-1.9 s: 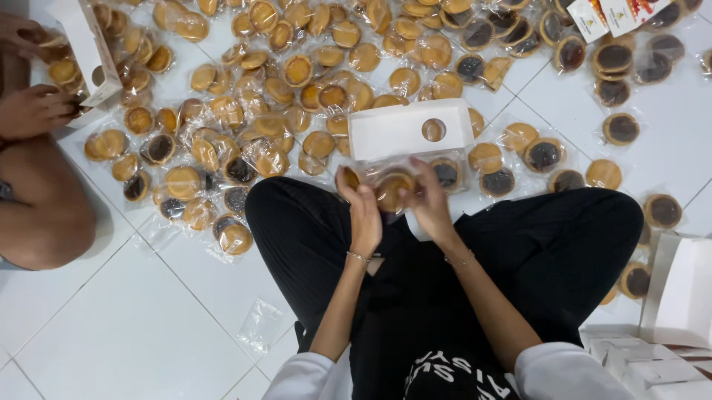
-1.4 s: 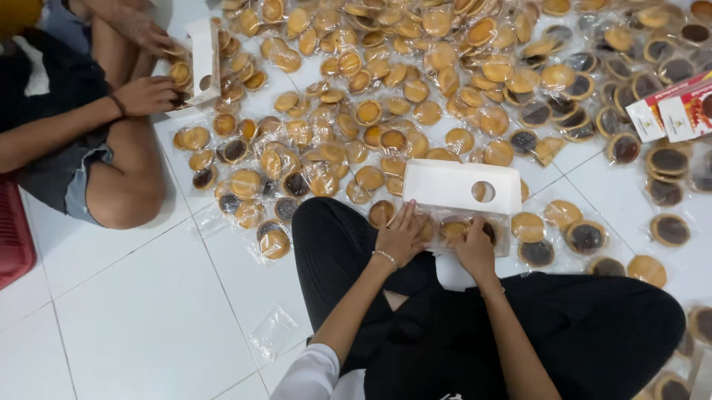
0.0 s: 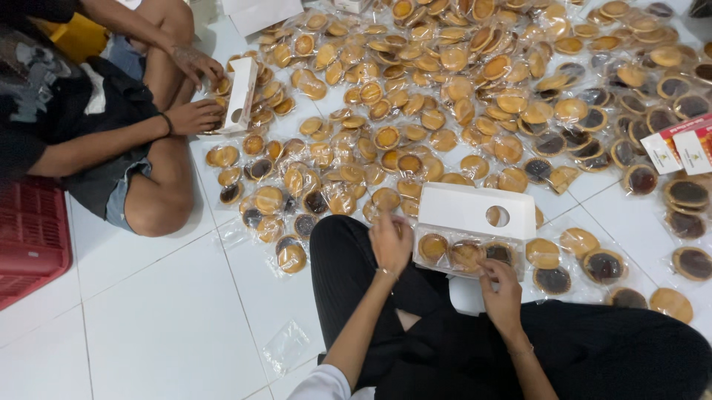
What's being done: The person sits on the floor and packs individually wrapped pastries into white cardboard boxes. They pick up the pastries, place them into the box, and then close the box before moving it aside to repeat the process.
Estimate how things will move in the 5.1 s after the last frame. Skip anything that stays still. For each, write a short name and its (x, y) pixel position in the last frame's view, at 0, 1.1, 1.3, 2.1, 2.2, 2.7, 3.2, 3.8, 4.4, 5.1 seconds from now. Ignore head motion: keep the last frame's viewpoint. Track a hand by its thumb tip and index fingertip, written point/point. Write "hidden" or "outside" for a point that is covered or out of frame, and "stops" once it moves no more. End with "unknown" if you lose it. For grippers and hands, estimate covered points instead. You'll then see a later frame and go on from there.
white pastry box with yellow printed lid: (473, 228) (472, 222) (481, 232) (477, 221) (476, 222) (479, 216) (476, 238) (478, 254) (468, 249) (471, 255)
left hand: (405, 233)/(402, 224) (437, 215)/(418, 206) (338, 153)/(330, 151) (394, 170)/(382, 184) (409, 183)/(394, 194) (438, 224)/(427, 213) (418, 226)/(427, 211) (448, 285)/(482, 245) (468, 278)/(476, 239) (465, 284)/(478, 243)
right hand: (484, 277)/(480, 267) (505, 230)/(515, 229) (520, 236)/(525, 230) (514, 232)/(516, 235) (515, 233)/(515, 239) (516, 227)/(518, 230) (540, 262)/(530, 239) (492, 296)/(489, 246) (475, 278)/(478, 235) (472, 286)/(477, 239)

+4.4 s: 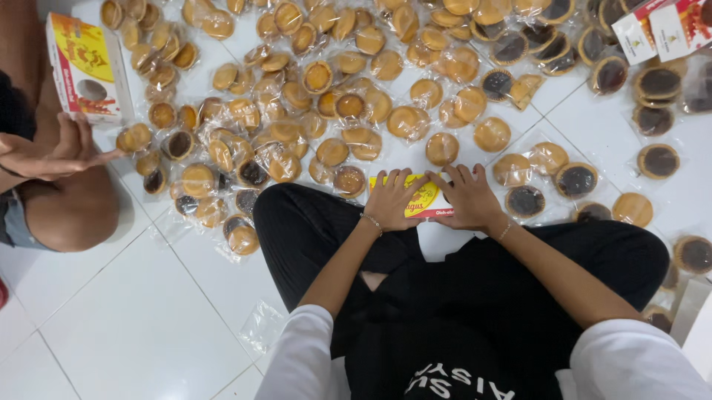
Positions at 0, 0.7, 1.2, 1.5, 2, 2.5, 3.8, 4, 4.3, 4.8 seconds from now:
white pastry box with yellow printed lid: (423, 197) (424, 202) (431, 189) (428, 189) (605, 84) outside outside outside outside hidden
white pastry box with yellow printed lid: hidden hidden hidden hidden hidden hidden (442, 187) (441, 186) (430, 177) (435, 176)
bunch of wrapped pastries: hidden hidden hidden hidden hidden hidden hidden hidden (532, 1) (566, 43)
left hand: (426, 228)/(430, 185) (423, 235)/(432, 190) (422, 217)/(406, 158) (422, 216)/(406, 160) (420, 214)/(394, 167) (364, 69)/(397, 53) (387, 229)/(387, 225) (415, 250)/(417, 225) (423, 235)/(417, 202) (421, 236)/(420, 202)
right hand: (433, 227)/(431, 180) (430, 238)/(430, 187) (452, 229)/(449, 183) (451, 225)/(445, 180) (560, 140)/(633, 122) (638, 45)/outside (422, 251)/(430, 234) (445, 204)/(438, 192) (515, 67)/(504, 22) (523, 78)/(537, 53)

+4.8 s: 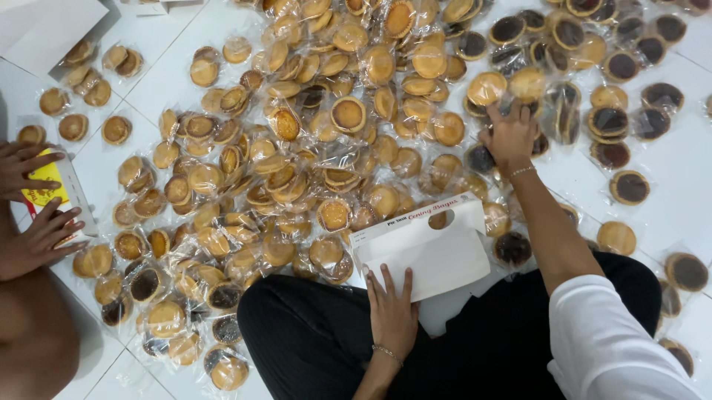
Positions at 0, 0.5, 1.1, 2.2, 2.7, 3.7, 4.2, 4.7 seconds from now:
white pastry box with yellow printed lid: (421, 247) (400, 249) (403, 246) (398, 250) (398, 250) (398, 260) stops
bunch of wrapped pastries: (514, 98) (549, 195) (551, 193) (521, 215) stops
wrapped chocolate pastry: hidden hidden hidden (439, 300) (402, 308) hidden hidden hidden
wrapped golden pastry: hidden hidden hidden (281, 127) (281, 127) (281, 127) (276, 114) (273, 243)
left hand: (420, 309)/(411, 275) (400, 313)/(391, 278) (401, 305)/(394, 271) (432, 310)/(426, 289) (393, 310)/(394, 293) (400, 312)/(395, 287) (256, 259)/(248, 243) (254, 243)/(250, 233)
right hand: (482, 135)/(490, 111) (549, 200)/(562, 180) (537, 207)/(577, 180) (509, 276)/(509, 265) (465, 278)/(485, 256) (379, 246)/(373, 242) (280, 130)/(275, 124) (217, 173)/(230, 157)

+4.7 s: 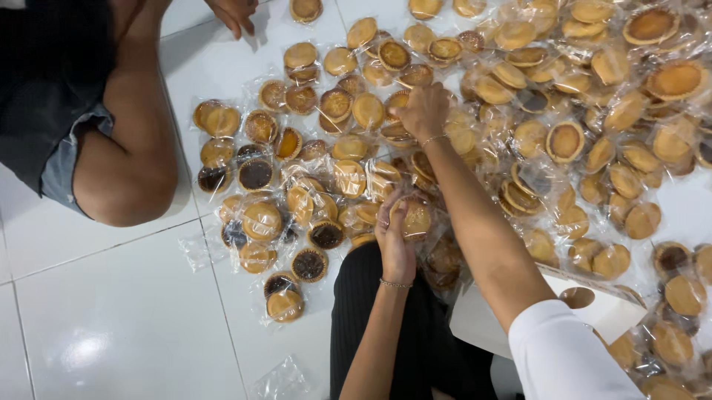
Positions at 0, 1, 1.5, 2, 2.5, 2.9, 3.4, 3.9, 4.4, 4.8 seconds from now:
white pastry box with yellow printed lid: (540, 311) (538, 330) (524, 298) (549, 316) (549, 316) (549, 316) (549, 316) (549, 316) (544, 341) (534, 342)
wrapped golden pastry: (414, 217) (501, 356) (511, 322) (523, 331) (523, 331) (523, 331) (523, 331) (523, 331) (523, 331) hidden
wrapped golden pastry: hidden hidden hidden hidden (492, 192) (529, 295) outside (490, 321) (490, 321) hidden
wrapped golden pastry: hidden hidden hidden hidden (708, 91) (671, 273) outside (490, 321) (490, 321) hidden
left hand: (407, 208)/(404, 195) (484, 346)/(462, 308) (446, 302)/(451, 270) (480, 246)/(475, 223) (466, 206)/(459, 200) (507, 303)/(520, 278) (503, 399)/(478, 349) (473, 302)/(451, 266) (463, 294)/(485, 289) (462, 345)/(527, 323)
right hand: (393, 112)/(413, 105) (508, 358)/(525, 336) (490, 331)/(503, 315) (542, 149)/(549, 130) (680, 112)/(705, 93) (655, 287)/(670, 249) outside/(527, 369) (474, 343)/(483, 323) (584, 362)/(586, 334) outside/(554, 338)

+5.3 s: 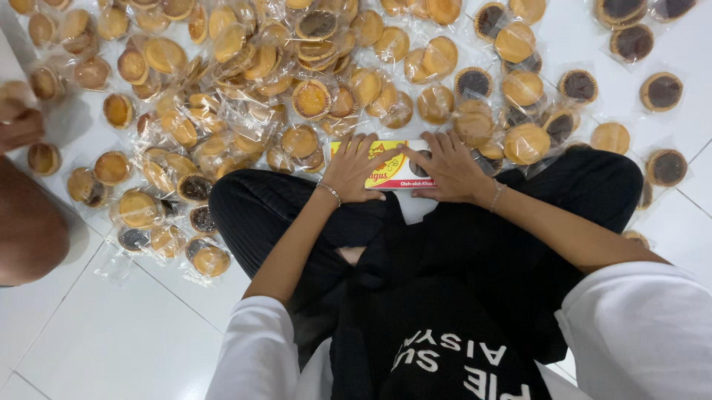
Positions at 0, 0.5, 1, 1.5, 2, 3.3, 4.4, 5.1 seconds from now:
white pastry box with yellow printed lid: (389, 164) (382, 146) (386, 159) (414, 138) outside hidden outside outside
white pastry box with round window: hidden hidden hidden hidden hidden outside (376, 143) (376, 143)
wrapped chocolate pastry: hidden hidden hidden hidden hidden hidden (299, 2) (281, 114)
left hand: (387, 207)/(398, 153) (384, 177)/(387, 134) (392, 187)/(394, 141) (420, 194)/(429, 168) (422, 174)/(431, 142) (393, 173)/(376, 139) (294, 139)/(310, 118) (280, 119)/(260, 111)
right hand: (415, 200)/(404, 150) (406, 173)/(389, 133) (399, 189)/(388, 140) (450, 164)/(435, 120) outside (699, 314)/(686, 303) (302, 57)/outside (282, 73)/(279, 38)

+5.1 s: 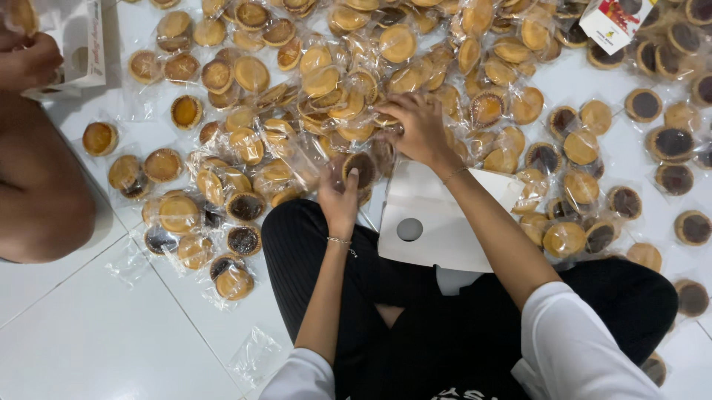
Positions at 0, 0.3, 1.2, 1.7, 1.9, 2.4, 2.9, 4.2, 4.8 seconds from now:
wrapped chocolate pastry: (358, 170) hidden hidden hidden hidden hidden (365, 191) stops
wrapped golden pastry: hidden hidden (359, 194) (333, 179) (320, 173) (352, 181) (488, 226) (404, 232) (410, 235)
wrapped golden pastry: hidden hidden (494, 128) hidden hidden hidden (386, 276) (402, 281) hidden
left hand: (356, 174)/(337, 162) (320, 186)/(353, 171) (360, 188)/(355, 180) (338, 182)/(306, 167) (328, 177)/(287, 168) (348, 189)/(347, 183) (402, 261)/(371, 223) (416, 262)/(395, 225) (331, 169)/(310, 131)
right hand: (373, 136)/(379, 105) (384, 197)/(364, 175) (496, 142)/(507, 124) (353, 199)/(348, 145) (337, 135)/(324, 109) (363, 206)/(372, 194) (482, 233)/(483, 220) (400, 229)/(414, 221) (498, 134)/(476, 102)

